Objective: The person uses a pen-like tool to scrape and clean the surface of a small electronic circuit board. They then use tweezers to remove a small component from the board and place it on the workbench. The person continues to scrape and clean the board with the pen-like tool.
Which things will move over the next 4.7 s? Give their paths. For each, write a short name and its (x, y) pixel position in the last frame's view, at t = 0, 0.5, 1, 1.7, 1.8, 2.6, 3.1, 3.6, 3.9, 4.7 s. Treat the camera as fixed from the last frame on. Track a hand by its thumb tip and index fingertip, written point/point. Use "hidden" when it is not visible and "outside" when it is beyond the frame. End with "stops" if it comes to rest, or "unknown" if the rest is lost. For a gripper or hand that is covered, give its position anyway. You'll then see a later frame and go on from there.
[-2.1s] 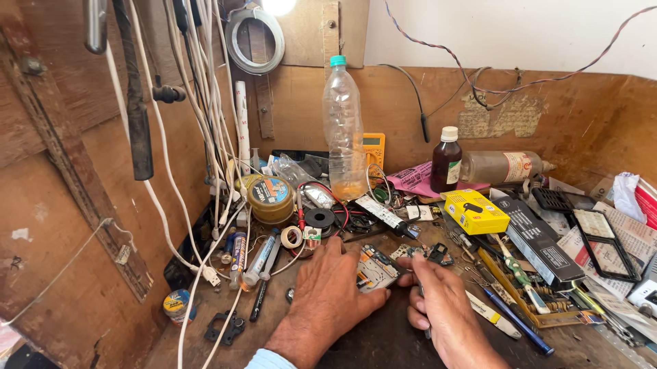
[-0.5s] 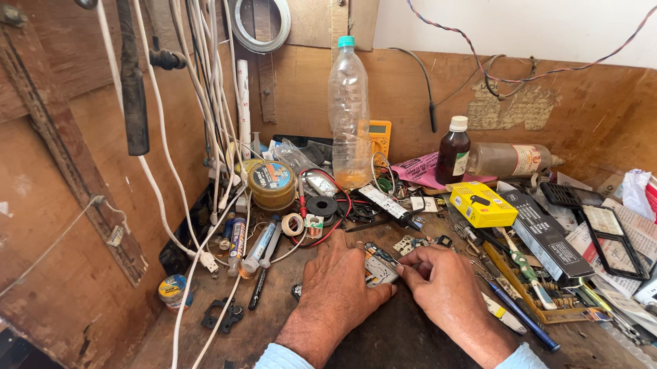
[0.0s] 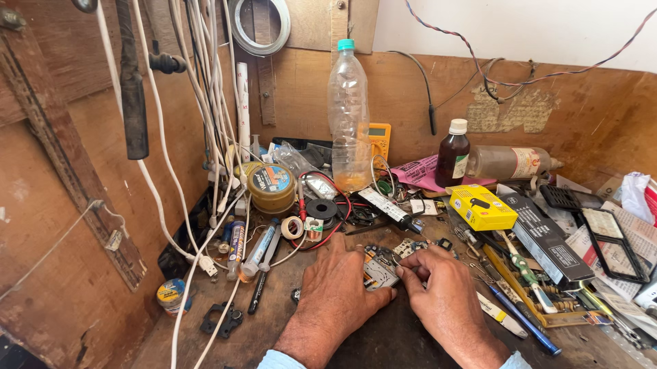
small dark circuit board: (385, 256) (375, 252) (375, 252) (387, 236) (389, 233) (398, 269) (401, 274) (400, 266) (394, 268) (381, 260)
white and green pen-like cleaning brush: (526, 270) (526, 270) (526, 270) (526, 270) (543, 241) (516, 230) (442, 275) (465, 273) (443, 277) (442, 264)
thin metal tweezers: hidden (448, 274) (489, 281) (476, 280) (476, 280) hidden hidden hidden hidden hidden
left hand: (391, 298)/(358, 254) (390, 298)/(357, 256) (369, 287)/(337, 249) (357, 254)/(365, 244) (365, 243)/(368, 228) (386, 270)/(387, 263) (390, 269)/(397, 262) (386, 270)/(398, 255) (382, 269)/(392, 258) (367, 259)/(378, 250)
right hand: (402, 274)/(405, 266) (423, 262)/(429, 259) (497, 268)/(505, 261) (490, 282)/(496, 272) (487, 279)/(495, 272) (491, 245)/(497, 240) (437, 307)/(413, 264) (452, 294)/(444, 250) (434, 304)/(415, 259) (425, 288)/(415, 246)

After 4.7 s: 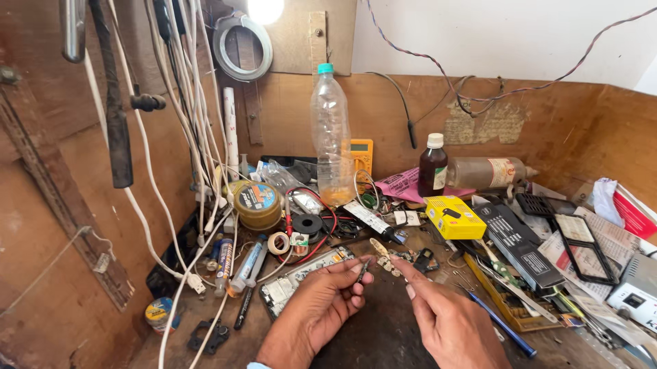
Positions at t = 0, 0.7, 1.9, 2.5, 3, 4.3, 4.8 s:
small dark circuit board: (362, 272) (375, 273) (382, 274) (386, 275) (387, 283) (388, 278) (396, 282)
white and green pen-like cleaning brush: (402, 273) (403, 272) (400, 292) (395, 289) (402, 290) (404, 288) (410, 283)
left hand: (356, 271)/(366, 262) (368, 275)/(378, 263) (383, 282)/(384, 261) (385, 283)/(389, 263) (388, 285)/(396, 269) (383, 281)/(390, 263) (388, 287)/(392, 271)
right hand: (411, 297)/(401, 256) (410, 296)/(399, 256) (418, 323)/(390, 281) (415, 308)/(393, 283) (417, 303)/(395, 268) (423, 319)/(400, 272) (426, 310)/(408, 270)

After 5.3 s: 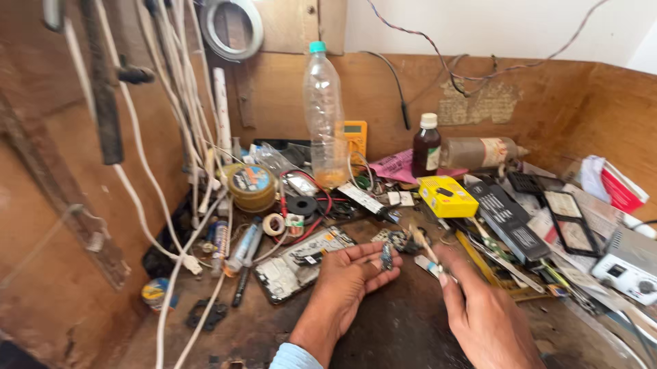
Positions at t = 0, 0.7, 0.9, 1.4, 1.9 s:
small dark circuit board: (387, 256) (404, 252) (432, 250) (476, 259) (440, 262)
white and green pen-like cleaning brush: (436, 263) (431, 261) (457, 256) (513, 272) (473, 266)
left hand: (380, 261)/(384, 247) (400, 264)/(402, 242) (432, 257)/(433, 233) (431, 195)/(444, 220) (427, 263)/(427, 251)
right hand: (442, 280)/(441, 247) (409, 267)/(410, 268) (433, 265)/(434, 267) (466, 270)/(473, 277) (438, 272)/(449, 272)

